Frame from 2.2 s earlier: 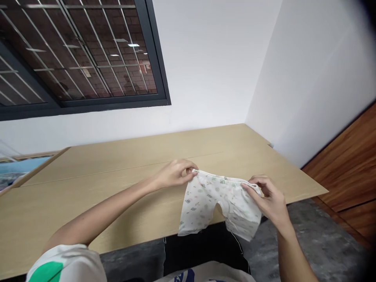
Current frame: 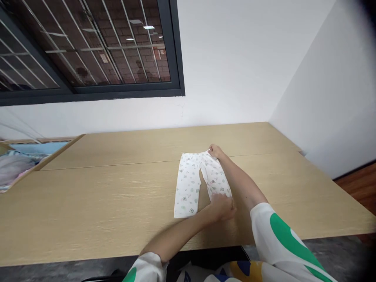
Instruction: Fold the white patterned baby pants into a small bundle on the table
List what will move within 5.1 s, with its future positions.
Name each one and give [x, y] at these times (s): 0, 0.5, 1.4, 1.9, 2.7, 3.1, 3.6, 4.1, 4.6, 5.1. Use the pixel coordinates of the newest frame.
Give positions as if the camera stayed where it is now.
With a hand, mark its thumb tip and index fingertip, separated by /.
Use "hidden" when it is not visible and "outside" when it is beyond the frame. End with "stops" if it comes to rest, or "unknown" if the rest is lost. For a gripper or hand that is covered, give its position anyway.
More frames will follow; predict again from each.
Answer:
white patterned baby pants: [200, 180] [190, 184] [187, 182] [187, 182] [187, 182] [187, 182] [193, 184] [196, 195] [195, 183] [195, 180]
left hand: [234, 207]/[229, 207] [194, 214]/[199, 204] [198, 231]/[193, 216] [199, 231]/[194, 213] [202, 226]/[200, 209] [187, 212]/[190, 207] [189, 211]/[191, 208] [185, 231]/[185, 222] [202, 210]/[198, 196] [206, 210]/[199, 201]
right hand: [210, 151]/[209, 150] [192, 150]/[192, 146] [175, 220]/[164, 209] [181, 171]/[178, 163] [185, 160]/[182, 152] [195, 199]/[194, 194] [202, 213]/[195, 205] [207, 217]/[204, 216] [196, 166]/[194, 165] [186, 204]/[178, 196]

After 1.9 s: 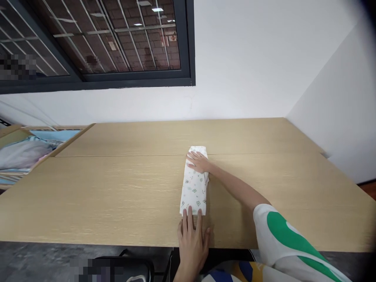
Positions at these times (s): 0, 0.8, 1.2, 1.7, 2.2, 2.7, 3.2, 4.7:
white patterned baby pants: [195, 181] [195, 181] [195, 181] [202, 183] [207, 197] [203, 179] [203, 176] [205, 179]
left hand: [205, 228]/[201, 210] [208, 223]/[207, 206] [194, 208]/[196, 203] [196, 208]/[197, 204] [193, 230]/[192, 220] [208, 207]/[205, 193] [213, 208]/[205, 197] [199, 191]/[196, 183]
right hand: [188, 166]/[185, 157] [193, 154]/[189, 146] [202, 196]/[201, 190] [209, 211]/[202, 201] [215, 216]/[212, 215] [204, 161]/[202, 161] [192, 200]/[184, 192] [214, 185]/[209, 182]

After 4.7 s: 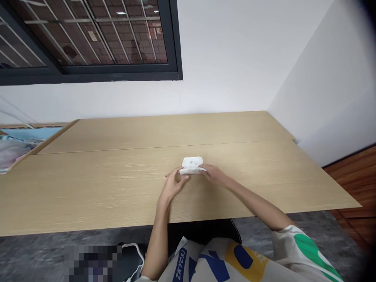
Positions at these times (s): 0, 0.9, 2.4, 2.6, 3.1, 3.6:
white patterned baby pants: [193, 166] [191, 164] [190, 148] [189, 147] stops
left hand: [187, 176]/[185, 170] [194, 168]/[191, 157] [186, 155]/[182, 151] [193, 158]/[188, 150] [197, 161]/[190, 155] [196, 160]/[193, 152]
right hand: [201, 171]/[196, 169] [192, 166]/[188, 157] [193, 141]/[195, 136] [192, 140]/[194, 135] [180, 155]/[176, 152] [189, 143]/[188, 136]

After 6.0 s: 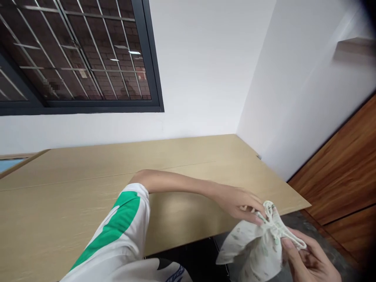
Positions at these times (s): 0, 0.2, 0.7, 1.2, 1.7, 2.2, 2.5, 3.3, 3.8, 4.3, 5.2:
white patterned baby pants: [263, 244] [243, 231] [180, 194] [178, 198] [178, 186] [180, 183] [178, 183] [166, 189] [163, 187] stops
left hand: [261, 228]/[264, 229] [231, 205]/[234, 207] [152, 170]/[153, 168] [159, 167]/[161, 164] [163, 162]/[163, 162] [205, 197]/[198, 195] [205, 203]/[200, 204] [159, 207]/[157, 215] [169, 217]/[164, 211] [173, 228]/[168, 213] [157, 220]/[162, 216]

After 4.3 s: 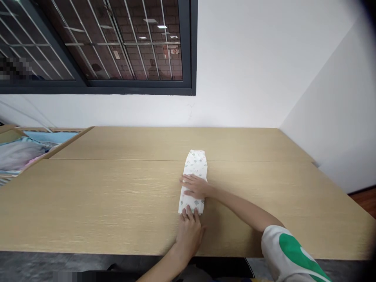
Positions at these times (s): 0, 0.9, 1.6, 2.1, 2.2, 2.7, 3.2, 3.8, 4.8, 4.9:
white patterned baby pants: [194, 180] [194, 180] [198, 186] [205, 194] [204, 191] [201, 183] [201, 183] [201, 183] [201, 177] [200, 176]
left hand: [201, 227]/[195, 209] [186, 215]/[190, 212] [190, 216]/[191, 217] [190, 199]/[189, 191] [195, 199]/[192, 192] [207, 211]/[204, 196] [209, 212]/[202, 202] [207, 212]/[204, 198] unknown
right hand: [184, 194]/[178, 183] [193, 169]/[190, 165] [204, 214]/[201, 216] [214, 189]/[207, 188] [211, 175]/[206, 175] [204, 166]/[201, 165] [191, 204]/[182, 195] [196, 174]/[191, 164] [210, 176]/[209, 176] [209, 172]/[208, 172]

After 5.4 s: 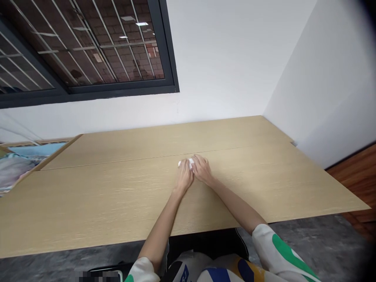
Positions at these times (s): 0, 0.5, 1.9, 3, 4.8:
white patterned baby pants: [190, 164] [192, 165] [187, 159] [185, 159] [345, 278]
left hand: [189, 169]/[188, 160] [190, 170]/[186, 160] [182, 166]/[179, 160] [190, 172]/[188, 164] outside/[348, 248]
right hand: [194, 164]/[191, 157] [194, 168]/[193, 158] [187, 150]/[189, 145] [184, 156]/[180, 150] unknown

